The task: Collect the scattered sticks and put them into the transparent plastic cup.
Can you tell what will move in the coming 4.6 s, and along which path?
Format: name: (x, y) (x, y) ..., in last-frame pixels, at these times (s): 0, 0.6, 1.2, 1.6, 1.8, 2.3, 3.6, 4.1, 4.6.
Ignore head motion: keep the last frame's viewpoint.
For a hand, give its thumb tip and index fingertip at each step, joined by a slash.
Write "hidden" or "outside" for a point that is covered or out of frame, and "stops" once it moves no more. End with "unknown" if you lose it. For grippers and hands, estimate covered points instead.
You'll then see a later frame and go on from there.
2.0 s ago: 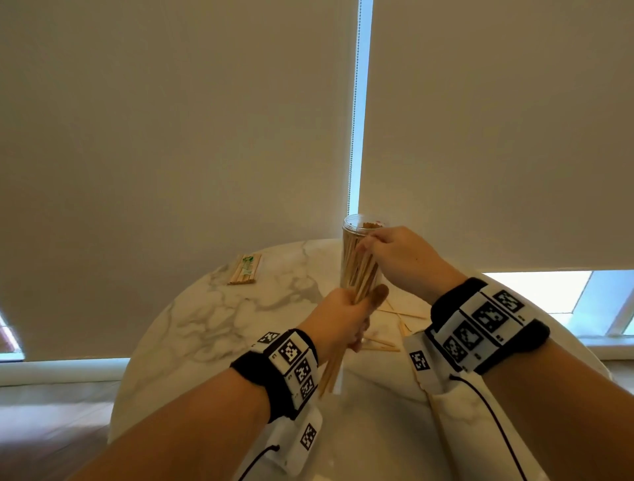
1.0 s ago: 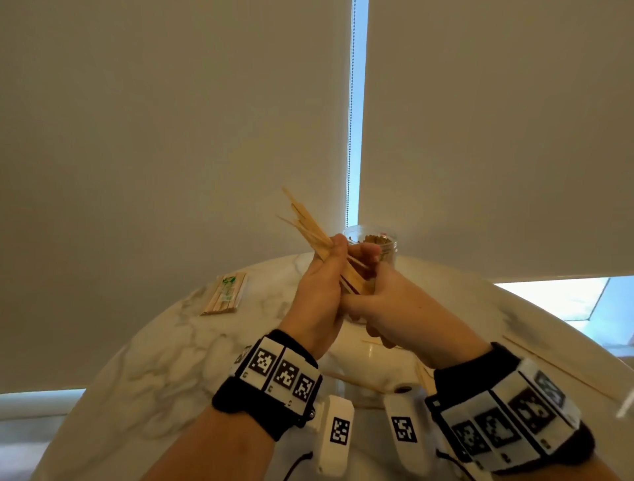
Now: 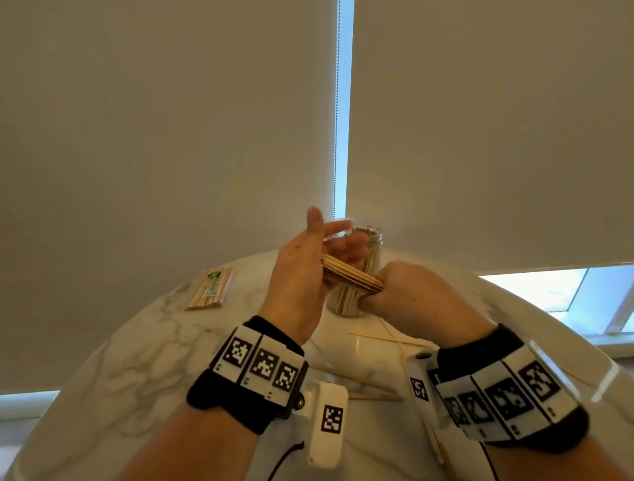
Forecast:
bundle of wooden sticks: (355, 277) (347, 283) (384, 252) (369, 217) (361, 232) hidden hidden hidden hidden
left hand: (323, 214)/(349, 229) (340, 228)/(340, 266) (329, 232)/(347, 244) (393, 246)/(314, 213) (385, 257)/(334, 221) (379, 260)/(330, 224) (382, 259)/(321, 227) (360, 392)/(347, 374) (347, 392)/(343, 391)
right hand: (355, 295)/(376, 308) (334, 299)/(351, 298) (414, 221)/(425, 270) (378, 189)/(390, 203) (351, 212)/(367, 206) (337, 228)/(345, 234) (376, 241)/(386, 256) (382, 347)/(404, 340) (402, 350)/(426, 358)

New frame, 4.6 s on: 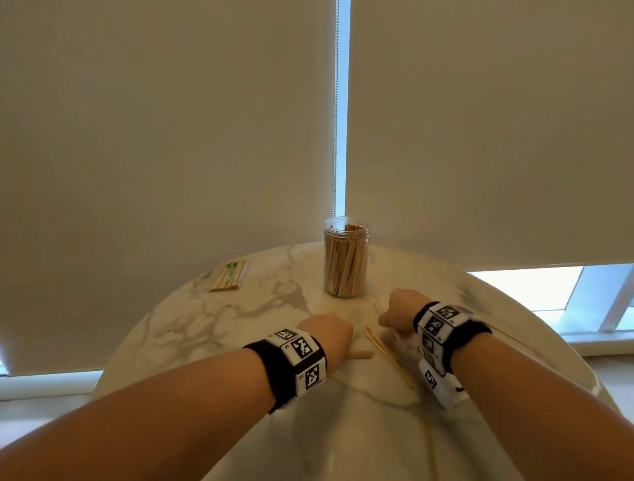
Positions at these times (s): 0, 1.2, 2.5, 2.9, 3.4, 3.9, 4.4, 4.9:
small bunch of loose wooden sticks: (383, 350) (390, 358) (413, 378) (422, 405) (326, 326) (337, 314) (305, 307) (314, 297)
left hand: (335, 346)/(332, 347) (360, 309)/(361, 315) (327, 361)/(314, 362) (274, 310)/(277, 323) (309, 307)/(330, 319) (359, 324)/(347, 347) (284, 271)/(292, 284) (303, 274)/(313, 275)
right hand: (380, 319)/(397, 323) (426, 304)/(426, 315) (416, 383)/(433, 398) (409, 394)/(418, 404) (334, 330)/(340, 334) (339, 251)/(330, 271) (300, 365)/(305, 350) (302, 320)/(302, 352)

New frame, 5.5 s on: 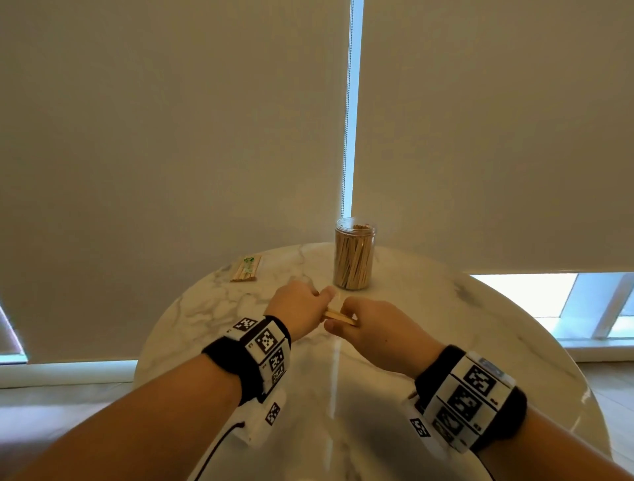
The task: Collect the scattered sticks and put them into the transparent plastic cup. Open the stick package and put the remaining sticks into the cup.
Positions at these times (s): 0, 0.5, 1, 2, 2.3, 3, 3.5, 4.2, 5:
small bunch of loose wooden sticks: (338, 316) (342, 279) (357, 217) (356, 227) (356, 233) hidden hidden hidden hidden
clear plastic stick packet with green label: (246, 268) (246, 268) (246, 268) (246, 268) (246, 268) (246, 268) (269, 270) (307, 275) (332, 236)
left hand: (333, 283)/(321, 314) (334, 253)/(330, 290) (380, 232)/(334, 209) (375, 241)/(340, 217) (373, 241)/(339, 216) (374, 241)/(338, 216) (276, 265)/(256, 262) (305, 253)/(314, 251) (342, 218)/(345, 219)
right hand: (327, 318)/(342, 327) (348, 265)/(350, 279) (359, 205)/(362, 206) (356, 218)/(356, 219) (349, 221)/(348, 223) (343, 220)/(346, 225) (326, 223)/(331, 236) (324, 256)/(319, 245) (363, 236)/(362, 239)

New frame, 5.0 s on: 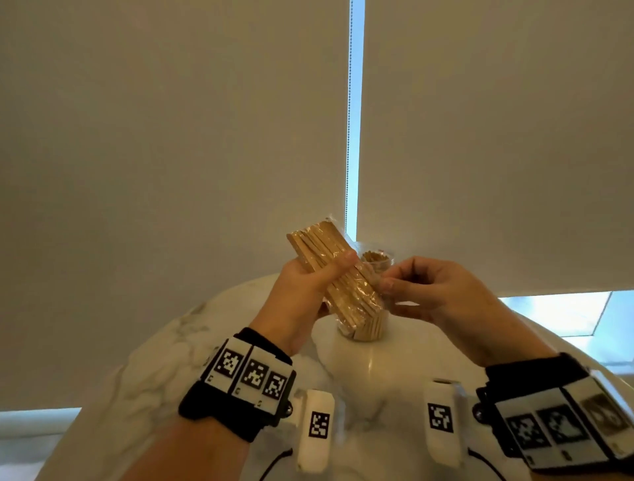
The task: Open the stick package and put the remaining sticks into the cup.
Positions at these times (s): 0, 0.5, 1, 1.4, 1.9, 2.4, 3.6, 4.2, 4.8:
clear plastic stick packet with green label: (335, 273) (326, 278) (295, 273) (316, 258) (314, 254) (301, 254) (313, 240) (315, 241) (309, 249)
thick bundle of wooden sticks: hidden hidden hidden hidden (346, 305) (344, 303) (351, 290) (356, 292) (356, 295)
left hand: (350, 254)/(354, 254) (343, 262)/(345, 263) (291, 252)/(293, 249) (318, 231)/(325, 225) (314, 217)/(319, 215) (285, 221)/(299, 216) (298, 226)/(312, 226) (328, 248)/(329, 248) (327, 249)/(322, 253)
right hand: (383, 282)/(381, 285) (354, 295)/(358, 280) (372, 293)/(359, 291) (378, 290)/(352, 307) (346, 320)/(334, 331) (357, 300)/(341, 341) (368, 297)/(365, 337) (374, 294)/(351, 330) (370, 295)/(360, 331)

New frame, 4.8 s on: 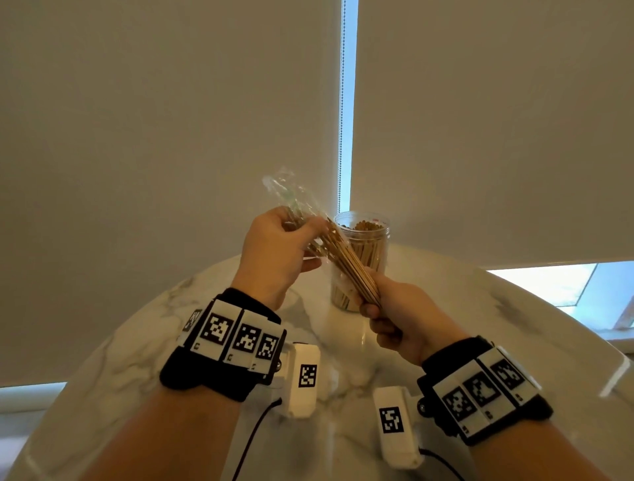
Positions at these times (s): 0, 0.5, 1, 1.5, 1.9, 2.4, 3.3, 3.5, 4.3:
clear plastic stick packet with green label: (300, 210) (299, 310) (336, 320) stops
thick bundle of wooden sticks: (351, 264) (379, 271) (355, 279) (362, 285) (375, 284) (373, 266) (414, 271) (433, 242) (367, 211)
left hand: (319, 215)/(314, 220) (295, 285)/(286, 298) (334, 226)/(345, 234) (346, 221)/(353, 236) (371, 250)/(375, 268) (365, 242)/(367, 255) (339, 201)/(333, 216) (349, 179)/(319, 191) (385, 252)/(351, 221)
right hand: (365, 264)/(354, 300) (395, 264)/(391, 300) (367, 260)/(367, 304) (378, 264)/(381, 310) (394, 263)/(392, 299) (402, 227)/(406, 276) (446, 246)/(453, 278) (470, 222)/(470, 257) (363, 178)/(386, 189)

